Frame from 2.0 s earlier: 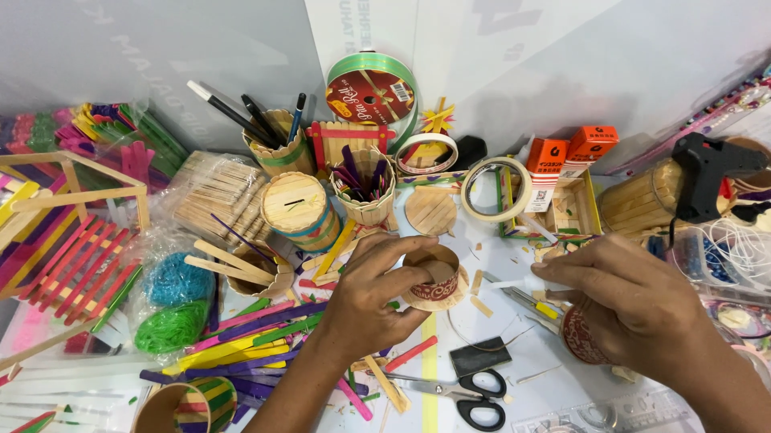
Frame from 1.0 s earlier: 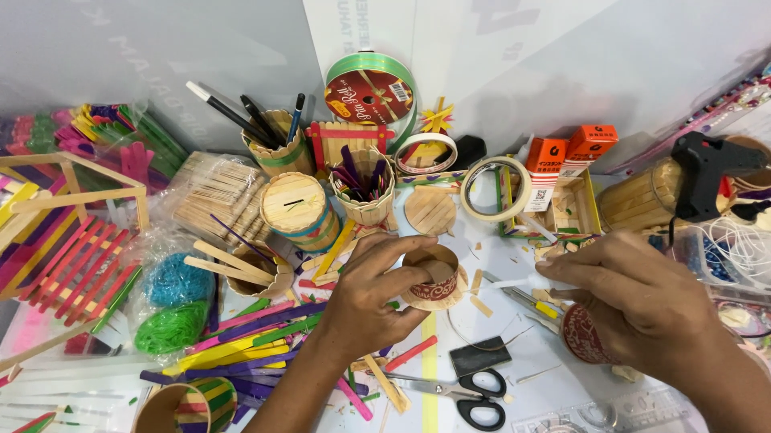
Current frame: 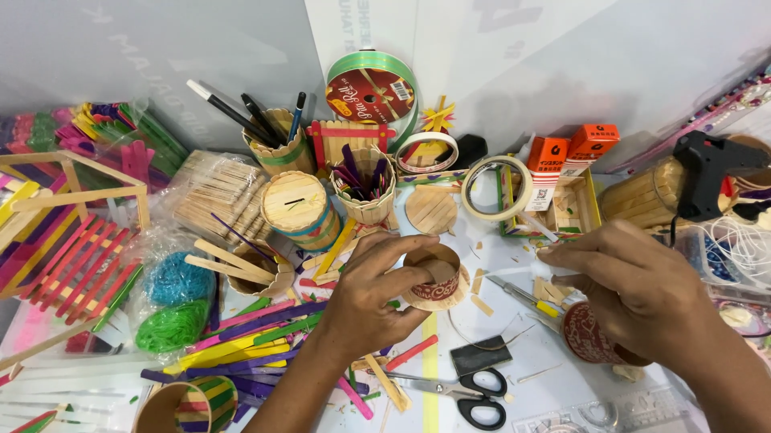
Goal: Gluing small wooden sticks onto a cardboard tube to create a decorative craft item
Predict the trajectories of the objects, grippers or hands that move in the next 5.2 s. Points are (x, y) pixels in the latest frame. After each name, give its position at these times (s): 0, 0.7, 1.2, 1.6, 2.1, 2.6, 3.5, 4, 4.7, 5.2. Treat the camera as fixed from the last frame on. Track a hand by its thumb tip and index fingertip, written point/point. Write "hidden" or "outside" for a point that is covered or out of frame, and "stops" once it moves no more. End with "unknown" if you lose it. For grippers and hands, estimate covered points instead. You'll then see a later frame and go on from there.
short red-patterned cardboard tube with round wooden base: (436, 275) (439, 282) (445, 289) (450, 293) (448, 293) (448, 291) (439, 268) (431, 265) stops
small white glue bottle with thin nozzle: (552, 268) (601, 259) (522, 280) (514, 273) (503, 277) (502, 272) (504, 280) (527, 286) (558, 266) (533, 279)
left hand: (426, 288)/(433, 277) (429, 294)/(432, 287) (428, 297)/(435, 298) (431, 294)/(439, 300) (436, 292)/(439, 299) (433, 291)/(438, 295) (416, 279)/(433, 271) (414, 283)/(426, 265) stops
right hand: (577, 264)/(547, 257) (583, 269)/(585, 242) (502, 279)/(497, 277) (495, 265)/(497, 279) (483, 275)/(475, 270) (475, 270)/(478, 264) (471, 272)/(487, 272) (506, 287)/(504, 272) (553, 283)/(544, 249) (562, 279)/(535, 263)

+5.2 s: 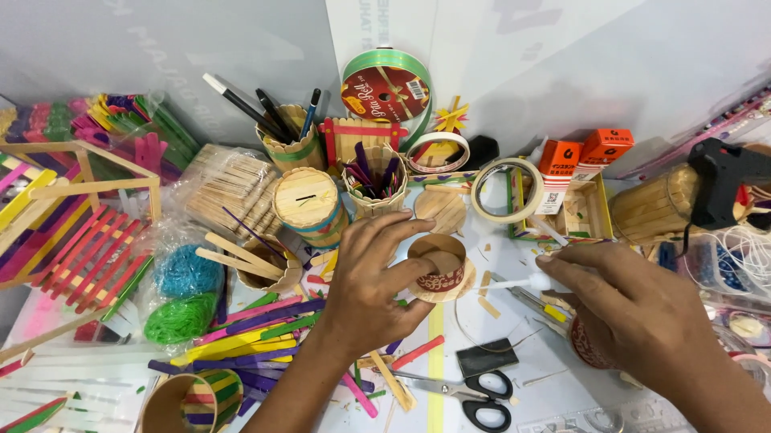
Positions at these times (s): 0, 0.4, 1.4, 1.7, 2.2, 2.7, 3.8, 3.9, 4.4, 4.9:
short red-patterned cardboard tube with round wooden base: (440, 266) (439, 266) (440, 267) (440, 268) (439, 267) (441, 267) (443, 269) (442, 268) (447, 277) (453, 284)
small white glue bottle with thin nozzle: (545, 283) (537, 286) (537, 289) (537, 290) (540, 286) (551, 277) (561, 261) (568, 259) (576, 269) (519, 288)
left hand: (429, 282)/(434, 268) (427, 281)/(438, 266) (429, 281)/(437, 268) (429, 281)/(437, 266) (429, 281)/(439, 266) (429, 282)/(432, 272) (433, 281)/(435, 272) (433, 281)/(436, 270) (438, 288)/(438, 281) (440, 293)/(442, 287)
right hand: (573, 283)/(547, 267) (571, 286)/(541, 269) (578, 288)/(538, 273) (579, 287)/(540, 273) (580, 287)/(544, 270) (582, 277)/(553, 262) (590, 258)/(558, 244) (594, 259)/(568, 241) (555, 264)/(550, 269) (499, 274)/(499, 293)

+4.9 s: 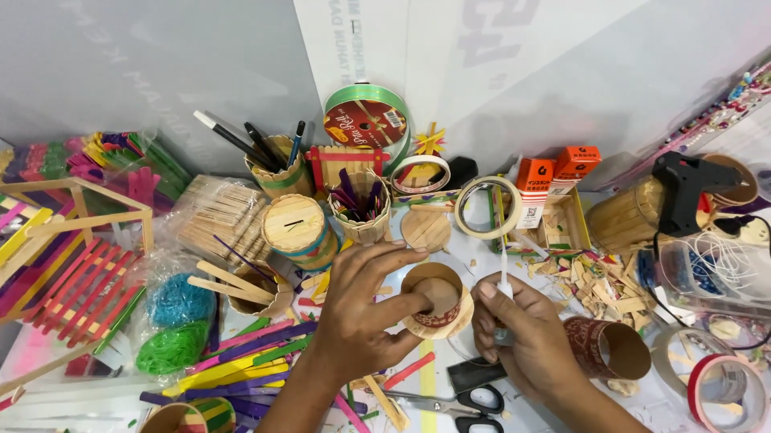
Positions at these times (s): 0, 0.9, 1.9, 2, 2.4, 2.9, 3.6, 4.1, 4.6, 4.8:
short red-patterned cardboard tube with round wooden base: (436, 298) (436, 297) (426, 281) (424, 281) stops
small white glue bottle with thin nozzle: (502, 300) (496, 306) (473, 323) (478, 319) (517, 306) (532, 283) (510, 287) stops
left hand: (425, 308)/(426, 302) (420, 305)/(426, 299) (414, 296)/(420, 281) (408, 297)/(418, 280) (401, 294)/(411, 276) (406, 299)/(412, 281) stops
right hand: (483, 287)/(484, 306) (470, 294)/(484, 321) (444, 309)/(449, 322) (455, 309)/(452, 315) (501, 313)/(480, 277) (530, 303)/(515, 271) (524, 294)/(501, 270) stops

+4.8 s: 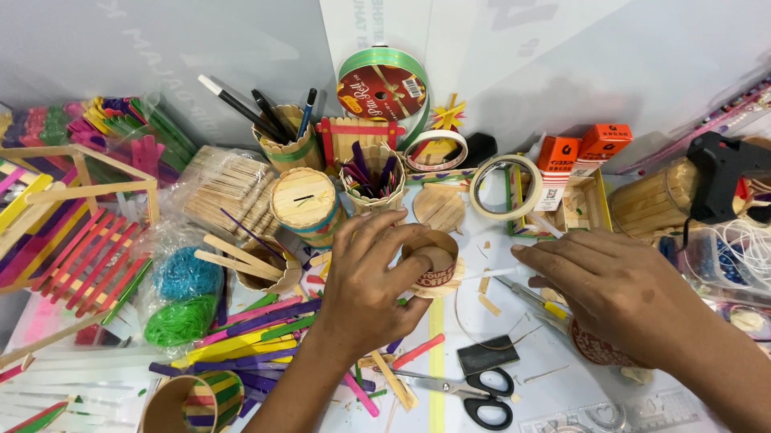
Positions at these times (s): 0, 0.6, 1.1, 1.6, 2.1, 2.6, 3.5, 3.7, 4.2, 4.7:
small white glue bottle with thin nozzle: (526, 271) (526, 270) (530, 266) (535, 257) (540, 256) (538, 260) (543, 259) (538, 261) (538, 257) (580, 242)
right hand: (542, 278)/(522, 256) (541, 276)/(520, 255) (545, 271)/(528, 251) (556, 254)/(533, 242) (562, 254)/(535, 237) (559, 264)/(536, 246) (564, 258)/(541, 239) (556, 267)/(534, 246) (554, 259)/(534, 241) (558, 258)/(554, 245)

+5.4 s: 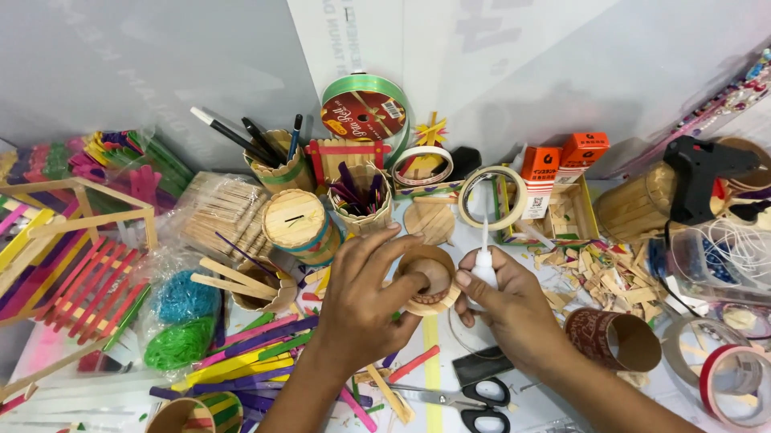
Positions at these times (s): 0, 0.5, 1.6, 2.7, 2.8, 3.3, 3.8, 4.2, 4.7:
short red-patterned cardboard tube with round wooden base: (429, 279) (418, 272) (411, 269) stops
small white glue bottle with thin nozzle: (482, 277) (477, 290) (486, 288) (507, 290) (504, 290) (501, 292) (499, 294) stops
left hand: (410, 293)/(419, 282) (407, 282)/(416, 276) (396, 281)/(413, 270) (398, 287)/(411, 275) stops
right hand: (457, 275)/(460, 274) (442, 289)/(458, 289) (456, 286)/(462, 286) (509, 298)/(505, 274) (512, 296)/(503, 274) (514, 296)/(500, 276) (521, 294)/(500, 278) (522, 301)/(498, 283) (518, 301)/(498, 284)

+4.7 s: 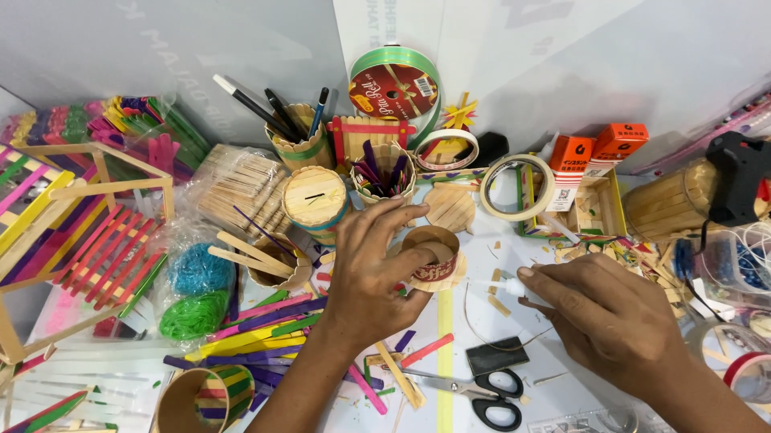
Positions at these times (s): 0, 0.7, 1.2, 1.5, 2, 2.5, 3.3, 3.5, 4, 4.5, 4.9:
small white glue bottle with thin nozzle: (523, 289) (524, 289) (530, 283) (536, 278) (544, 272) (550, 265) (562, 260) (559, 273) (524, 290) (521, 291) (530, 285)
right hand: (544, 294)/(525, 274) (556, 294)/(527, 274) (558, 291)/(534, 268) (571, 279)/(540, 264) (571, 276)/(547, 257) (570, 268)/(553, 250) (575, 265)/(564, 242) (586, 277)/(563, 260) (554, 293)/(529, 277) (547, 294)/(521, 276) (559, 285)/(534, 271)

